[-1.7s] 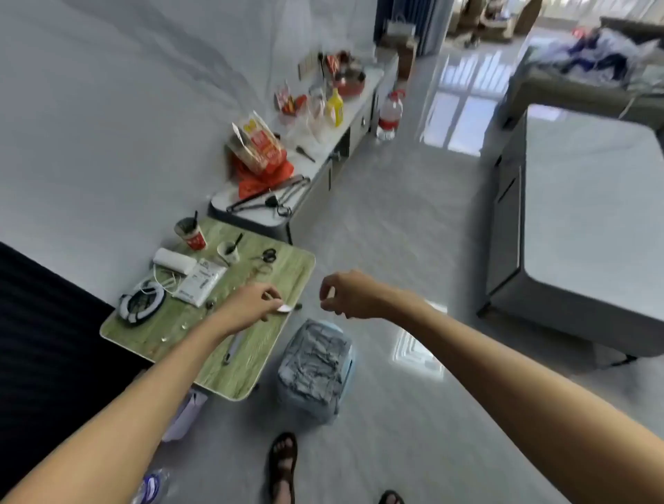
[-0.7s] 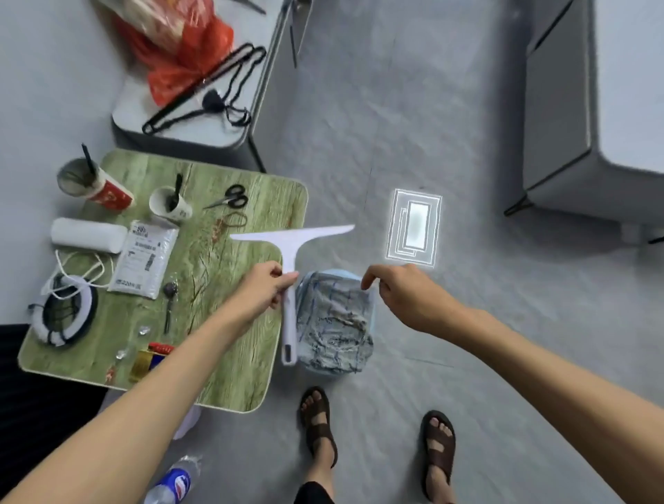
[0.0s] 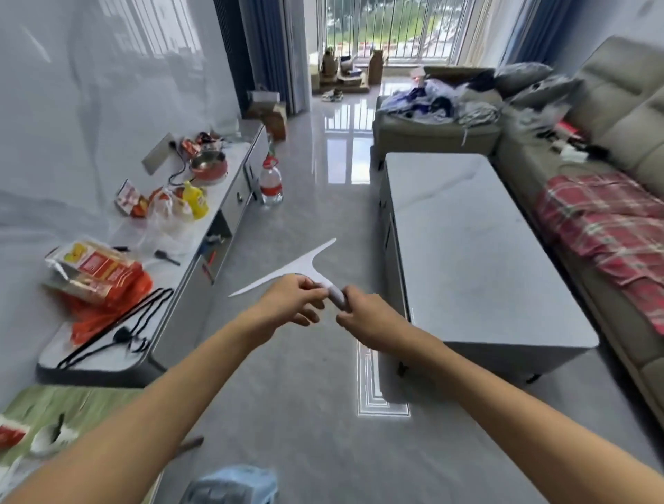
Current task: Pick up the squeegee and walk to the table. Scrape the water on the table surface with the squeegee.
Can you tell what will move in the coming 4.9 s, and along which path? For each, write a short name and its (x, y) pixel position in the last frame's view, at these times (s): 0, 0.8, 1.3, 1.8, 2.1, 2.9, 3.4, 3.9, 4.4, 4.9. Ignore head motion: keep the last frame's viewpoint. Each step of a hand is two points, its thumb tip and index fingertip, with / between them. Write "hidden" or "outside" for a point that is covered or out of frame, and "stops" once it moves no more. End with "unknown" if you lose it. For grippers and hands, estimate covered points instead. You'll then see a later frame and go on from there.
white plastic squeegee: (306, 270) (393, 164) (384, 108) (398, 105) (398, 130) (403, 157) (406, 154) (406, 165) (399, 149) (428, 155)
left hand: (326, 286)/(324, 293) (370, 156)/(368, 157) (374, 108)/(372, 111) (381, 97)/(381, 100) (384, 117)/(383, 119) (390, 151)/(395, 152) (392, 150)/(395, 150) (391, 155)/(393, 155) (392, 144)/(392, 144) (403, 154)/(405, 153)
right hand: (342, 310)/(347, 305) (405, 168)/(412, 184) (401, 116)/(406, 122) (405, 110)/(408, 114) (405, 131)/(407, 136) (408, 154)/(409, 160) (410, 150)/(412, 156) (413, 160)/(415, 167) (404, 147)/(406, 153) (434, 153)/(434, 160)

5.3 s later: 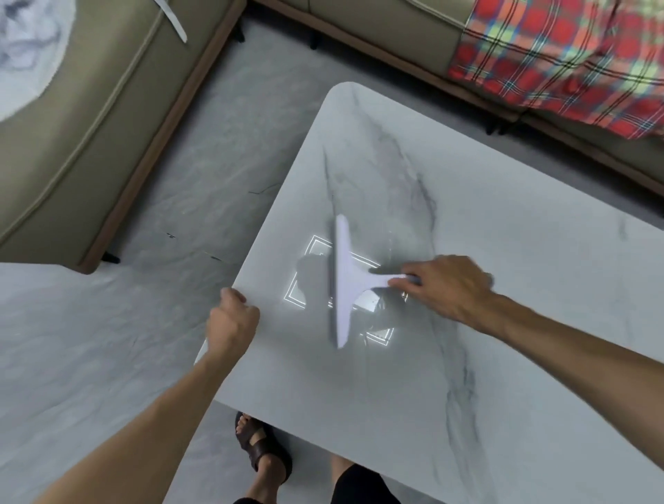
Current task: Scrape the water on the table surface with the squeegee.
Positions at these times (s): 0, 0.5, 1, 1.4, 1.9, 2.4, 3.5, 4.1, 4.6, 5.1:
white plastic squeegee: (361, 281) (304, 239) (431, 194) (352, 84) (436, 201) (446, 166) (497, 278) (426, 181) (475, 317) (309, 397)
left hand: (243, 314)/(243, 303) (248, 289)/(243, 281) (339, 264)/(289, 221) (337, 266)/(284, 222) (337, 263)/(284, 221) (336, 265)/(285, 222) (327, 271)/(309, 241) (325, 276)/(310, 240) (313, 333)/(316, 303) (221, 398)/(212, 366)
right hand: (394, 277)/(405, 285) (336, 231)/(356, 240) (460, 215)/(474, 223) (373, 100)/(364, 101) (469, 217)/(458, 194) (467, 197)/(463, 175) (512, 309)/(509, 283) (440, 224)/(437, 202) (514, 352)/(502, 321) (338, 410)/(338, 399)

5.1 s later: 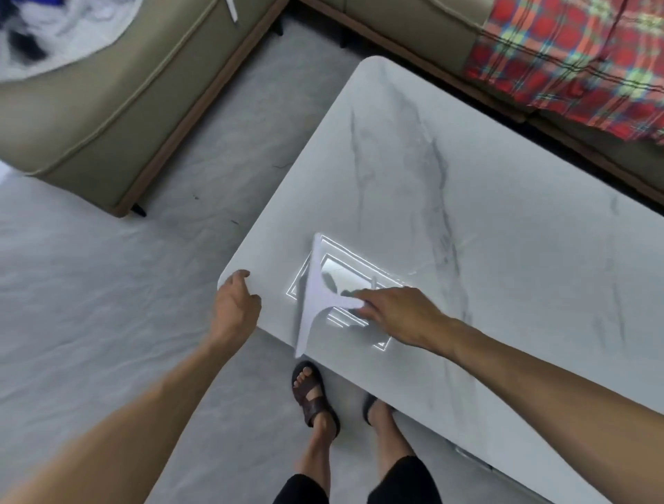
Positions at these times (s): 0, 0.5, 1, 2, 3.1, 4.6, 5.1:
white plastic squeegee: (326, 298) (288, 274) (463, 295) (406, 340) (412, 350) (465, 427) (465, 357)
left hand: (246, 299)/(240, 275) (242, 305)/(236, 279) (331, 316)/(323, 289) (305, 342)/(303, 321) (313, 346)/(316, 327) (392, 390)/(388, 374) (399, 389)/(392, 374)
right hand: (351, 308)/(351, 305) (319, 278)/(304, 269) (504, 320)/(490, 307) (448, 348)/(431, 329) (449, 367)/(437, 349) (488, 427)/(470, 413) (499, 359)/(482, 351)

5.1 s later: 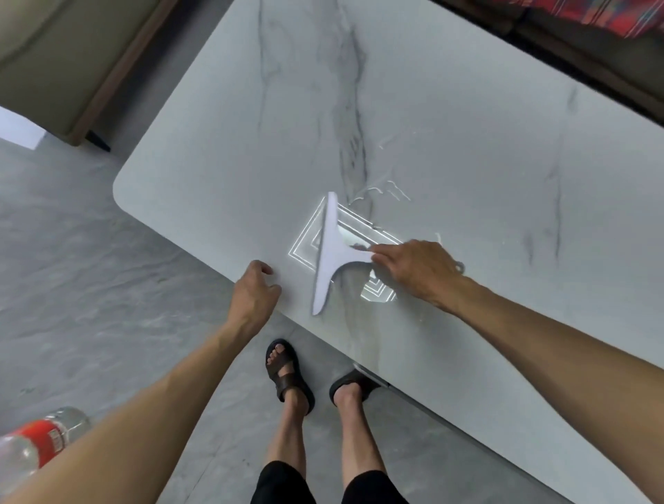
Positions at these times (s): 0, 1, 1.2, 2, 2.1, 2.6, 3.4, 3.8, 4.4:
white plastic squeegee: (342, 255) (283, 256) (363, 193) outside (436, 7) (487, 168) (492, 35) (577, 164) (439, 16)
left hand: (272, 287)/(269, 273) (244, 254)/(238, 243) (284, 222)/(276, 203) (353, 182)/(334, 136) (351, 173)/(335, 136) (352, 152)/(338, 133) (414, 164)/(396, 139) (416, 161)/(403, 136) (408, 175)/(393, 143)
right hand: (375, 255)/(367, 252) (306, 251)/(309, 251) (396, 197)/(390, 196) (474, 22)/(464, 16) (455, 28)/(448, 21) (530, 189)/(512, 172) (517, 49)/(503, 41) (616, 193)/(603, 175) (465, 25)/(451, 17)

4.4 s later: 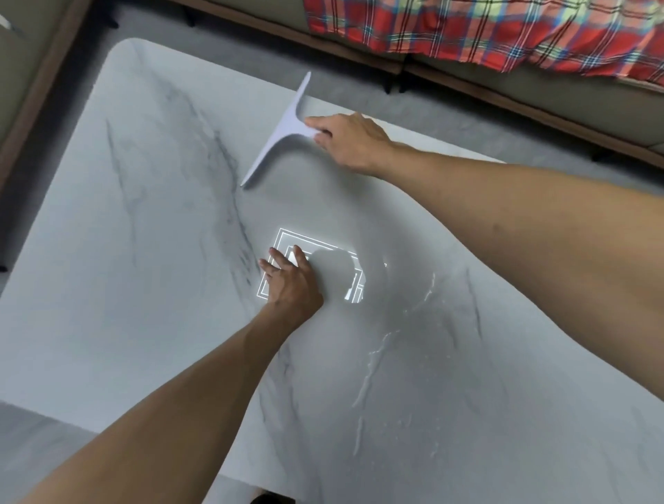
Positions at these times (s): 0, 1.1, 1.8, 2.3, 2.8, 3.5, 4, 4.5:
white plastic squeegee: (293, 127) (573, 181) (568, 254) (484, 295) (531, 389) outside outside outside
left hand: (309, 283)/(288, 247) (385, 323)/(372, 278) (384, 322)/(373, 278) (381, 321)/(371, 281) (344, 378)/(337, 381) outside outside/(324, 493) (278, 497)/(278, 503)
right hand: (320, 134)/(308, 121) (588, 204)/(574, 189) (585, 276)/(570, 261) (518, 339)/(506, 308) (580, 426)/(564, 407) outside outside/(552, 498) outside

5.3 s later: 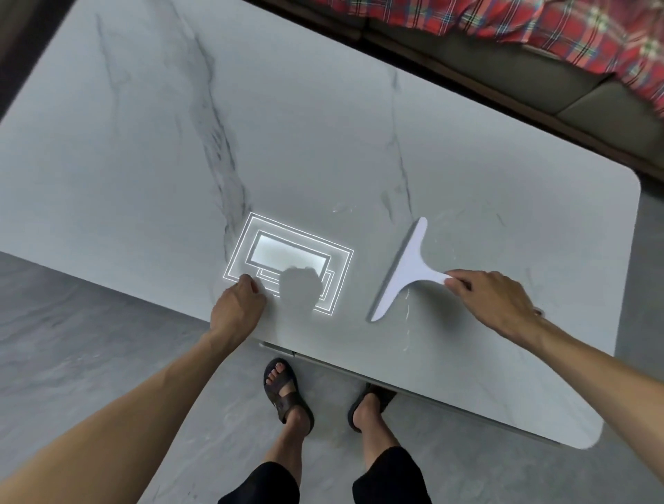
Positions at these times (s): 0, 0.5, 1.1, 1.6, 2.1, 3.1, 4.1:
white plastic squeegee: (417, 270) (236, 310) (446, 229) (513, 155) (510, 167) (545, 199) (363, 373)
left hand: (253, 294)/(252, 294) (199, 307)/(193, 292) (352, 248)/(343, 236) (393, 236)/(383, 207) (409, 229)/(392, 198) (412, 227)/(394, 195) (305, 352)/(303, 344)
right hand: (443, 277)/(437, 280) (259, 298)/(258, 297) (480, 234)/(471, 235) (541, 166)/(527, 175) (531, 188)/(523, 175) (559, 224)/(554, 214) (394, 371)/(395, 365)

